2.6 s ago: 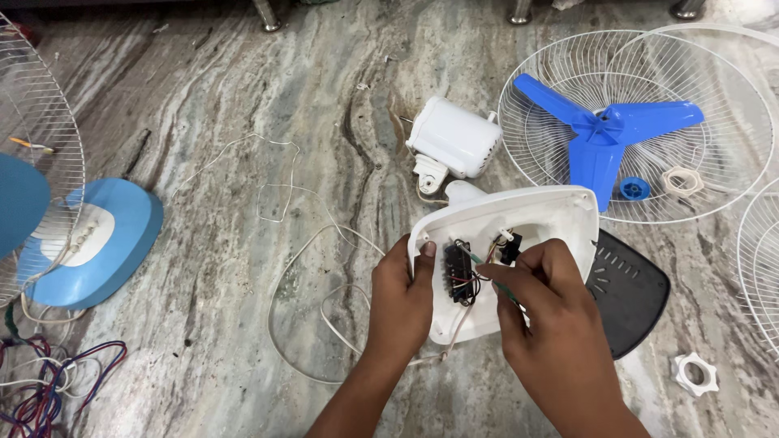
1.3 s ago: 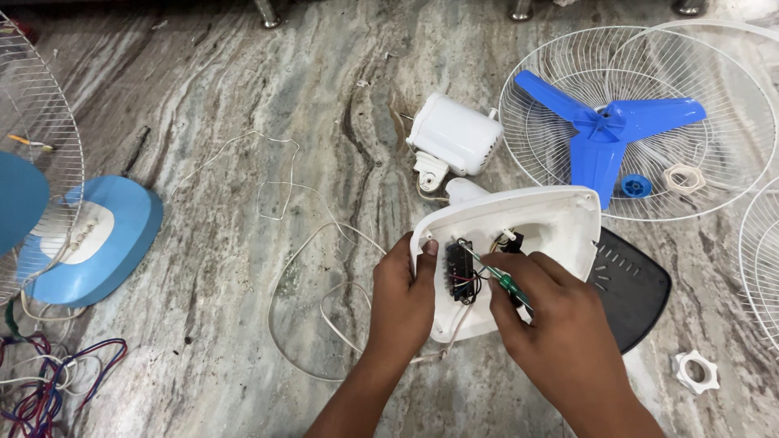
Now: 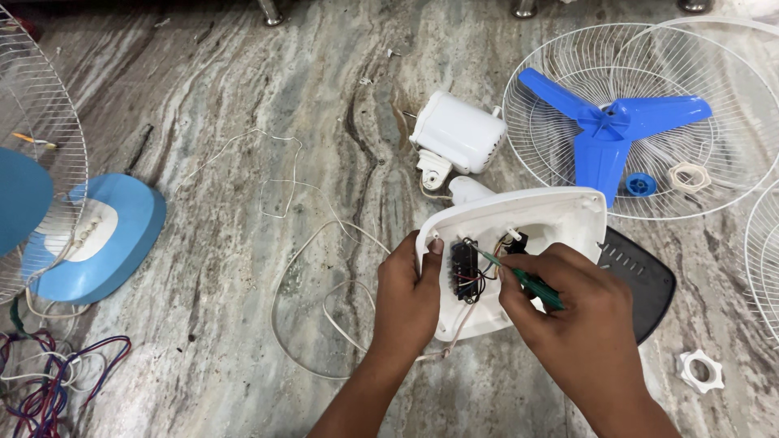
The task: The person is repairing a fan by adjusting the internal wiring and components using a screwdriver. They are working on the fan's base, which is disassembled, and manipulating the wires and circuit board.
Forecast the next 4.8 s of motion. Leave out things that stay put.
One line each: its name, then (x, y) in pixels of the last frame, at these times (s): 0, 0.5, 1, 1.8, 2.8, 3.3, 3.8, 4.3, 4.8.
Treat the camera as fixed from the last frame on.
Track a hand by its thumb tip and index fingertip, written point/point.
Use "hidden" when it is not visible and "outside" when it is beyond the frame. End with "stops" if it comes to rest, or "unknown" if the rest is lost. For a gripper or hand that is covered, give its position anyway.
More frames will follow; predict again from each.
white plastic fan base: (511, 259) (513, 260) (512, 258) (514, 259) (502, 242) (486, 219) (455, 223) (460, 224) (474, 227)
green screwdriver: (523, 277) (525, 277) (519, 274) (542, 256) (505, 244) (506, 243) (497, 300) (502, 289) (487, 298)
left hand: (439, 239)/(442, 241) (440, 239)/(442, 239) (440, 241)/(441, 244) (441, 241)/(444, 241) (428, 238)/(440, 238) (405, 241)/(417, 230) (403, 285)/(421, 269) (412, 290)/(446, 277) (419, 289)/(458, 284)
right hand: (506, 279)/(509, 260) (507, 282)/(510, 263) (513, 287)/(503, 258) (519, 275)/(507, 250) (483, 283)/(486, 259) (505, 281)/(486, 250) (482, 303)/(481, 281) (487, 299)/(482, 273) (470, 308)/(462, 278)

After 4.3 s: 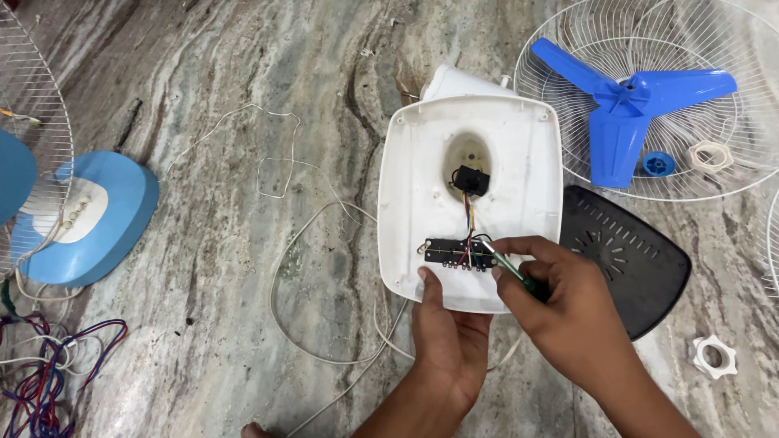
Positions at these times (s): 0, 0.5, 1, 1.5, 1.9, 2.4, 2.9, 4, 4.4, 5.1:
white plastic fan base: (470, 203) (484, 207) (497, 210) (512, 212) (521, 213) (531, 219) (532, 220) (492, 232) stops
green screwdriver: (514, 270) (497, 280) (547, 269) (538, 237) (535, 239) (535, 234) (528, 228) hidden hidden hidden
left hand: (420, 270)/(454, 258) (427, 269)/(467, 264) (426, 268)/(453, 270) (434, 271)/(463, 263) (438, 270)/(463, 269) (444, 271)/(464, 265) (444, 271)/(463, 264) (442, 265)/(434, 250) stops
right hand: (498, 281)/(493, 254) (481, 290)/(472, 259) (534, 281)/(531, 257) (529, 279)/(503, 256) (504, 275)/(503, 254) (502, 275)/(509, 264) (507, 274)/(511, 264) outside outside outside

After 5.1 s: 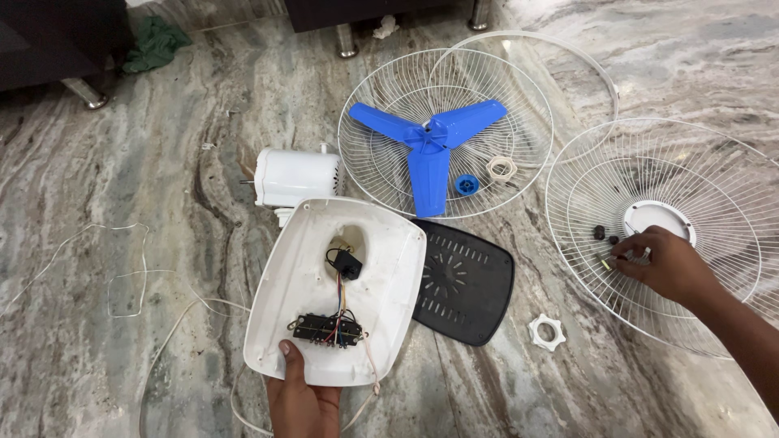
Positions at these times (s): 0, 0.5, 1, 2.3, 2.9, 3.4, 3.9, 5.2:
white plastic fan base: (336, 292) (338, 293) (338, 295) (338, 290) (336, 294) (329, 291) (301, 264) (293, 246)
green screwdriver: hidden hidden hidden hidden hidden hidden (429, 274) (324, 310)
left hand: (286, 343)/(283, 329) (289, 342)/(288, 329) (289, 343)/(289, 326) (288, 341)/(294, 327) (284, 341)/(288, 327) (279, 343)/(288, 325) (266, 338)/(262, 302) (247, 316)/(244, 281)
right hand: (614, 266)/(618, 254) (606, 263)/(619, 255) (614, 247)/(624, 243) (619, 236)/(613, 232) (665, 237)/(674, 234) (689, 187)/(685, 179) (419, 282)/(383, 248) (318, 321)/(320, 297)

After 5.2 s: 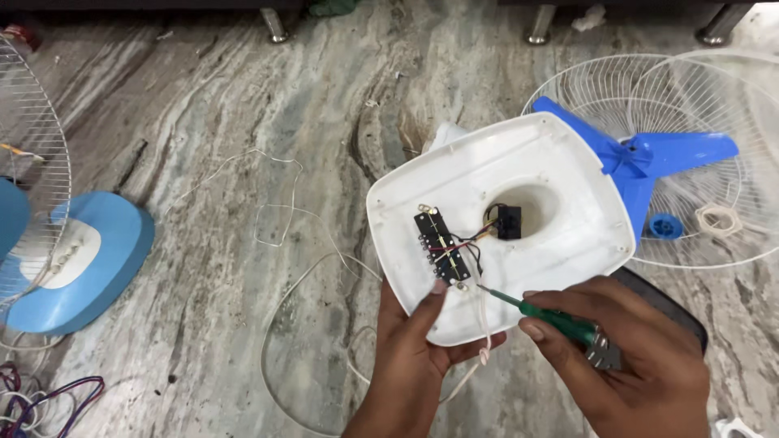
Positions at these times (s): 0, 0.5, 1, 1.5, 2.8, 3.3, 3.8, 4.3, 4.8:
white plastic fan base: (499, 226) (501, 230) (512, 236) (515, 238) (517, 246) stops
green screwdriver: (543, 315) (534, 319) (540, 319) (542, 317) (528, 316) (519, 311) (527, 318) (504, 318) (484, 319)
left hand: (436, 288)/(424, 247) (462, 308)/(426, 250) (462, 324)/(429, 254) (462, 328)/(432, 260) (464, 337)/(435, 269) (466, 336)/(427, 264) (465, 336)/(436, 269) stops
right hand: (532, 325)/(541, 298) (524, 328)/(534, 299) (531, 321)/(534, 303) (533, 320)/(536, 306) (535, 336)/(524, 302) (529, 310)/(546, 276) (527, 316)/(542, 294) (514, 337)/(530, 300) (518, 339)/(500, 307)

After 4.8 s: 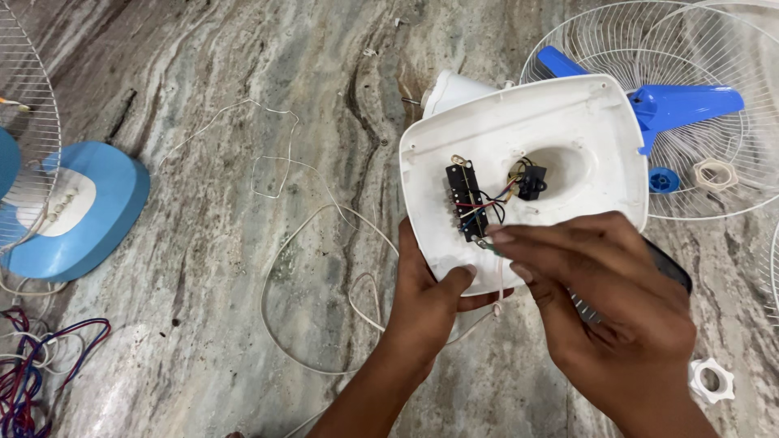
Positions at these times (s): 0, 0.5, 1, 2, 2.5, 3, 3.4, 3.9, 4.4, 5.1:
green screwdriver: (493, 247) (511, 250) (533, 241) (523, 247) (522, 248) (539, 236) (537, 235) (533, 235) (530, 239) (520, 243)
right hand: (525, 267)/(510, 233) (510, 263)/(525, 229) (541, 249)/(550, 220) (525, 264)/(535, 230) (542, 265)/(524, 201) (557, 244)/(585, 221) (550, 240)/(589, 224) (553, 247)/(579, 225) (552, 247)/(573, 223) (539, 260)/(543, 222)

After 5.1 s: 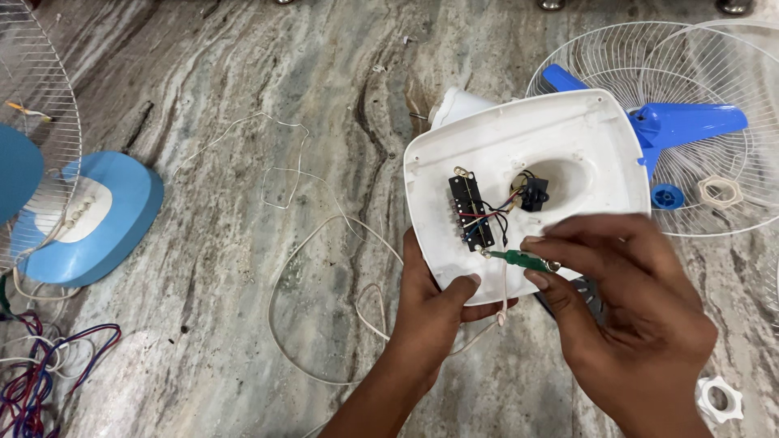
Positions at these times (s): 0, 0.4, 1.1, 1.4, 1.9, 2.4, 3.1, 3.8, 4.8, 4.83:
right hand: (539, 276)/(543, 240) (526, 281)/(544, 242) (543, 272)/(558, 238) (541, 273)/(556, 238) (538, 274)/(554, 241) (526, 282)/(536, 248) (531, 278)/(538, 250) (532, 265)/(549, 236) (524, 275)/(553, 266) (524, 278)/(550, 267)

